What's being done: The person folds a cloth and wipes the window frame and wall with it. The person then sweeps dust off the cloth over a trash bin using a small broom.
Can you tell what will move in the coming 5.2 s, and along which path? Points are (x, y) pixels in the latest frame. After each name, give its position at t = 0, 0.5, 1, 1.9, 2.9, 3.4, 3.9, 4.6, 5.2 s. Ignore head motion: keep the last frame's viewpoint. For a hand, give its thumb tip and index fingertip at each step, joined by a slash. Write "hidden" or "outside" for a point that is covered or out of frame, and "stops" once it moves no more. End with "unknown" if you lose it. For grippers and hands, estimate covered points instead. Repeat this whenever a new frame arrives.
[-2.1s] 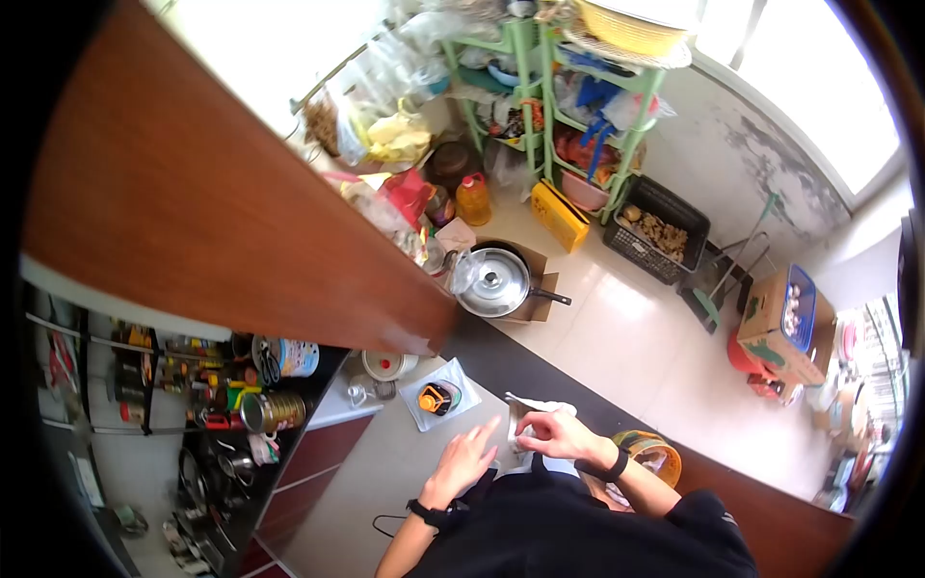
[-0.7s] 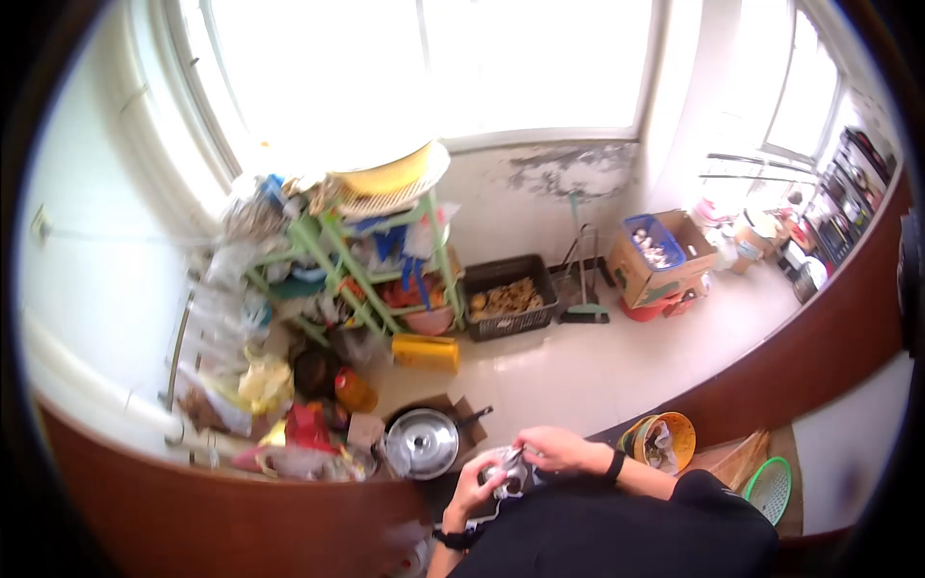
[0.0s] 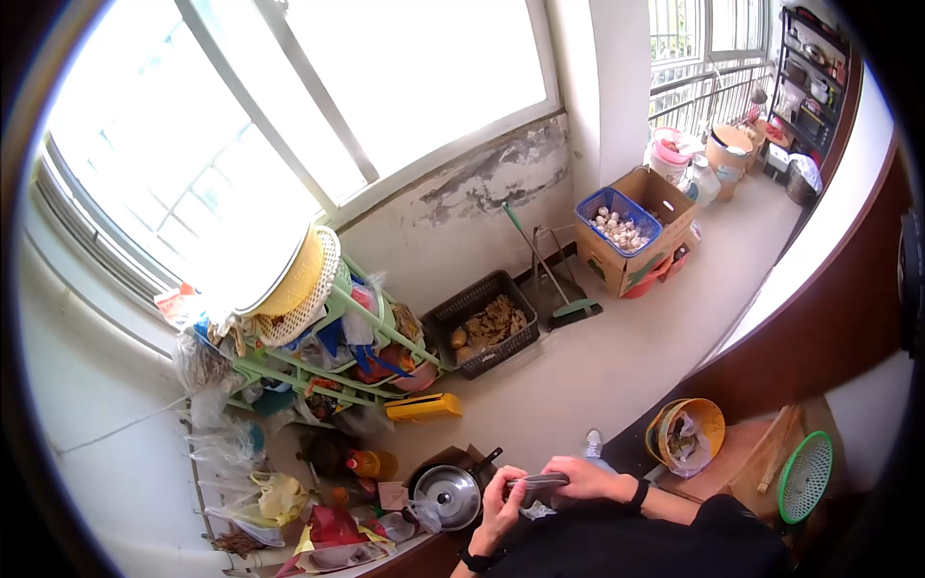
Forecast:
grey striped cloth: (538, 487) (580, 387) (568, 343) (478, 279) (475, 200) (450, 206) (433, 233) (448, 235) (486, 180)
left hand: (524, 481)/(524, 480) (558, 376)/(556, 379) (541, 341)/(537, 339) (429, 279)/(428, 282) (441, 216)/(445, 218) (410, 216)/(408, 216) (390, 256)/(386, 256) (422, 277)/(418, 272) (443, 207)/(442, 212)
right hand: (548, 489)/(544, 478) (608, 390)/(601, 384) (595, 344)/(596, 344) (526, 249)/(528, 257) (506, 183)/(502, 188) (491, 195)/(491, 197) (482, 199)/(483, 201) (486, 196)/(484, 191) (532, 158)/(537, 154)

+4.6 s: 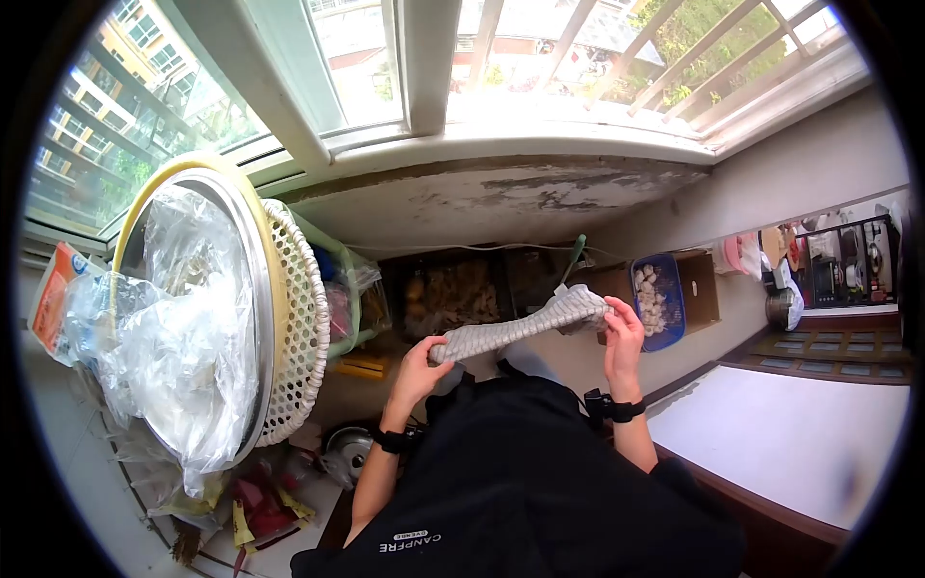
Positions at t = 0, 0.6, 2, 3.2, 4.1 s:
grey striped cloth: (520, 327) (620, 280) (662, 250) (624, 253) (587, 380)
left hand: (451, 363)/(443, 340) (539, 286)/(533, 291) (651, 229)/(624, 210) (587, 267)/(581, 255) (472, 389)/(472, 384)
right hand: (609, 315)/(608, 298) (684, 287)/(693, 287) (674, 242)/(671, 228) (666, 263)/(661, 243) (651, 378)/(658, 368)

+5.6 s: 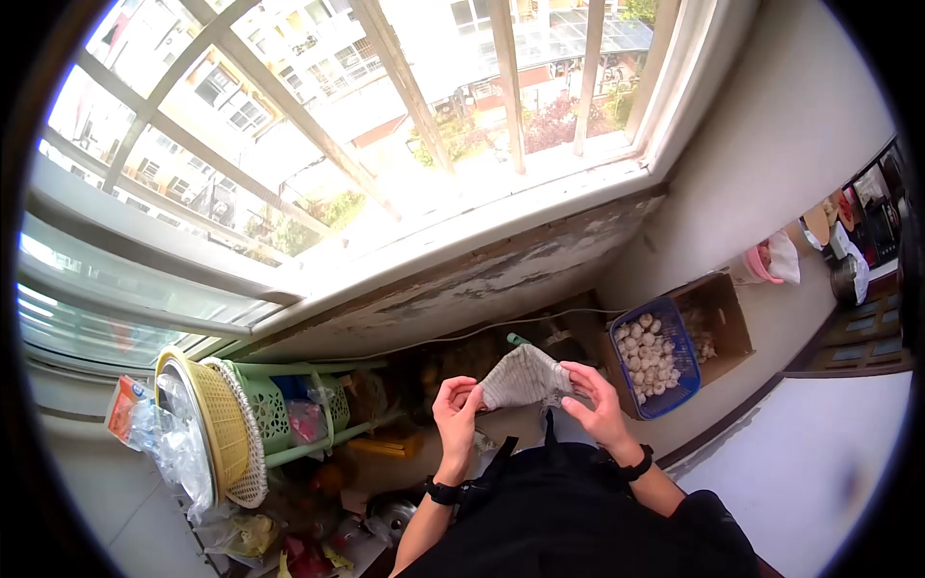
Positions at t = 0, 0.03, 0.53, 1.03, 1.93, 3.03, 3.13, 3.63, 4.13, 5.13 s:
grey striped cloth: (523, 379) (525, 371) (532, 342) (547, 345) (467, 381) (547, 382) (540, 383) (527, 412) (544, 382) (562, 404)
left hand: (478, 387)/(471, 381) (489, 381)/(482, 375) (534, 370)/(519, 355) (540, 381)/(529, 365) (485, 404)/(479, 395) (542, 405)/(532, 385) (537, 401)/(527, 385) (477, 424)/(471, 416) (510, 405)/(500, 395) (561, 440)/(555, 431)
right hand: (564, 402)/(564, 366) (560, 402)/(561, 362) (551, 396)/(545, 351) (543, 429)/(544, 367) (486, 438)/(483, 391) (551, 393)/(542, 371) (550, 391)/(543, 371) (575, 398)/(573, 381) (571, 391)/(572, 363) (573, 404)/(577, 384)

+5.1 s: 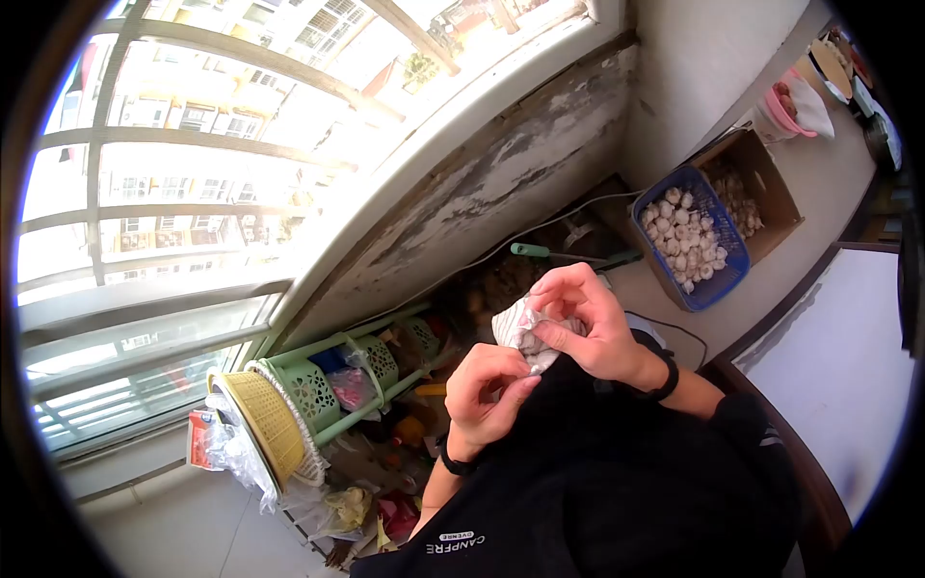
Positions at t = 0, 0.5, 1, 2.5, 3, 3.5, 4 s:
grey striped cloth: (523, 331) (592, 376) (633, 253) (567, 298) (604, 306) (548, 317) (430, 334)
left hand: (536, 374)/(519, 366) (453, 516)/(432, 496) (449, 311)/(439, 305) (560, 349)/(551, 330) (578, 364)/(558, 340) (491, 351)/(481, 327) (368, 355)/(365, 338)
right hand: (536, 329)/(535, 303) (682, 220)/(697, 202) (759, 222)/(770, 202) (576, 344)/(587, 334) (595, 378)/(598, 358) (590, 345)/(599, 324) (489, 358)/(492, 349)

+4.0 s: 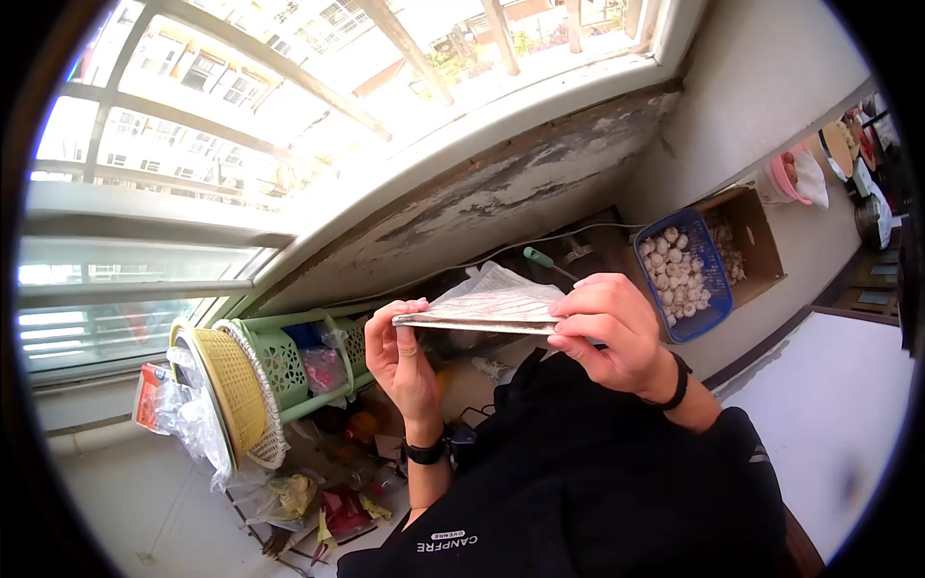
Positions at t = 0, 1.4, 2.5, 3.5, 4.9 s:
grey striped cloth: (488, 305) (318, 421) (485, 332) (573, 263) (382, 406)
left hand: (402, 322)/(399, 303) (333, 440)/(321, 430) (425, 355)/(418, 336) (485, 336)/(484, 325) (365, 438)/(368, 431)
right hand: (551, 335)/(566, 323) (330, 442)/(313, 418) (632, 281)/(630, 274) (714, 176)/(705, 186) (419, 368)/(432, 364)

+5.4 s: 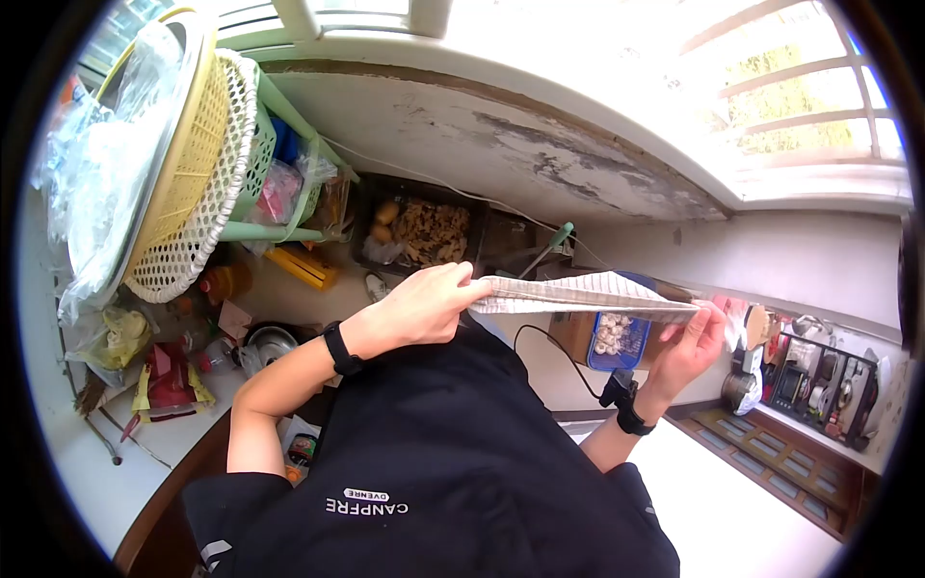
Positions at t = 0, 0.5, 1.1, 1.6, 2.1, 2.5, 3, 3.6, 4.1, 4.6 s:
grey striped cloth: (578, 295) (654, 301) (659, 293) (596, 300) (491, 280) (485, 267) (611, 281) (696, 279) (701, 305) (706, 320)
left hand: (453, 301)/(480, 294) (555, 313)/(576, 306) (566, 305)/(590, 291) (475, 311)/(504, 302) (379, 298)/(394, 286) (374, 294)/(389, 282) (473, 277)/(497, 268) (664, 251)/(660, 249) (684, 314)/(686, 300) (688, 328)/(697, 311)
right hand: (705, 309)/(695, 308) (732, 310)/(726, 310) (740, 304)/(732, 306) (696, 294)/(689, 297) (641, 272)/(631, 275) (637, 278)/(622, 280) (716, 305)/(703, 304) (722, 308)/(722, 308) (698, 320)/(707, 317) (700, 338)/(715, 325)

